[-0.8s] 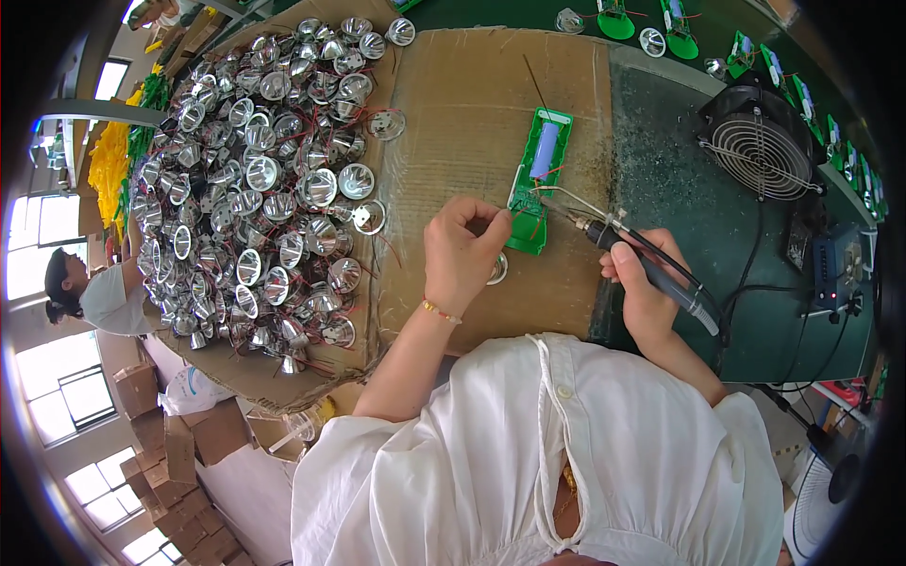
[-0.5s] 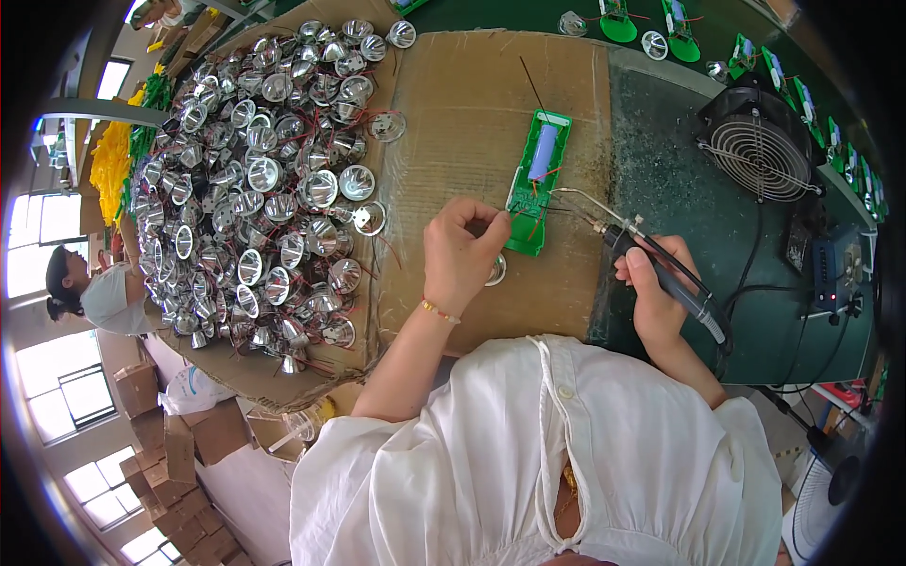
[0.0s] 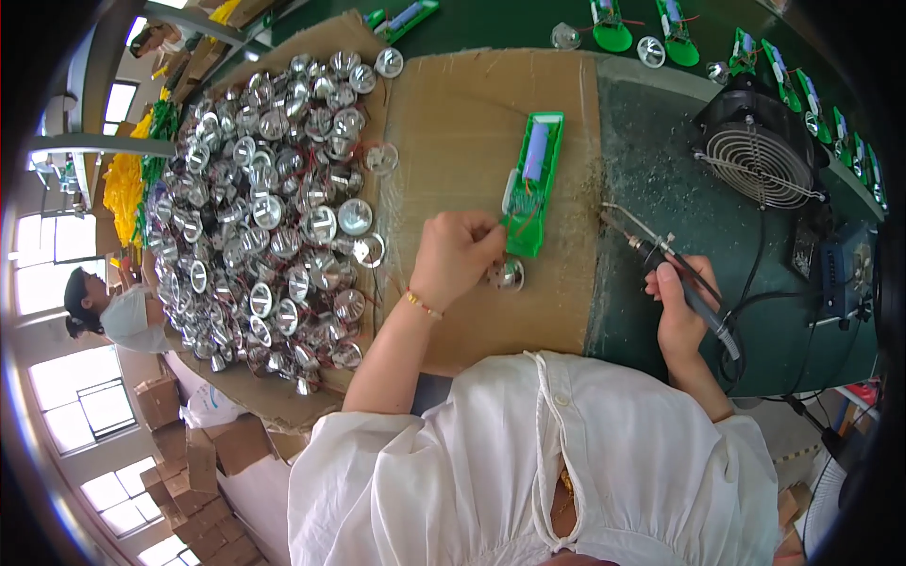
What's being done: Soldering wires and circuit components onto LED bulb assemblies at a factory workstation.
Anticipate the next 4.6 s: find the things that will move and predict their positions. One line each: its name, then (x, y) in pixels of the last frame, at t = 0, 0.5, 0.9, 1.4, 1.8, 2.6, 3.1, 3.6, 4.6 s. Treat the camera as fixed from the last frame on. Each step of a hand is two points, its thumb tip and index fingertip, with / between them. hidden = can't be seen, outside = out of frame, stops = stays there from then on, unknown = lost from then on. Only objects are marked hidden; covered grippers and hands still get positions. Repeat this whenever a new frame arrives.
soldering iron with solder feeder: (677, 280) (667, 294) (677, 295) (681, 277) (677, 269) (653, 318) (640, 320) (657, 321) (633, 310)
green lamp housing with battery and circuit board: (531, 184) (551, 11) stops
silver LED reflector cup with wires: (508, 275) (509, 42) stops
green lamp housing with battery and circuit board: (408, 18) (393, 19) (460, 4) (537, 226) stops
silver LED reflector cup with wires: (381, 158) (381, 158) (381, 158) (381, 158) (453, 249) (499, 299) (506, 304) stops
left hand: (498, 222)/(497, 234) (419, 24)/(407, 7) (479, 18)/outside (410, 152)/(382, 145) (457, 249)/(447, 231) (504, 262)/(500, 261) (528, 263)/(519, 266) (529, 263)/(518, 266) (515, 260)/(503, 268)
right hand: (663, 263)/(667, 259) (637, 279)/(650, 277) (647, 276)/(658, 274) (658, 257)/(663, 254) (657, 248)/(661, 246) (632, 302)/(640, 293) (611, 306)/(623, 299) (628, 301)/(638, 295) (603, 294)/(612, 290)

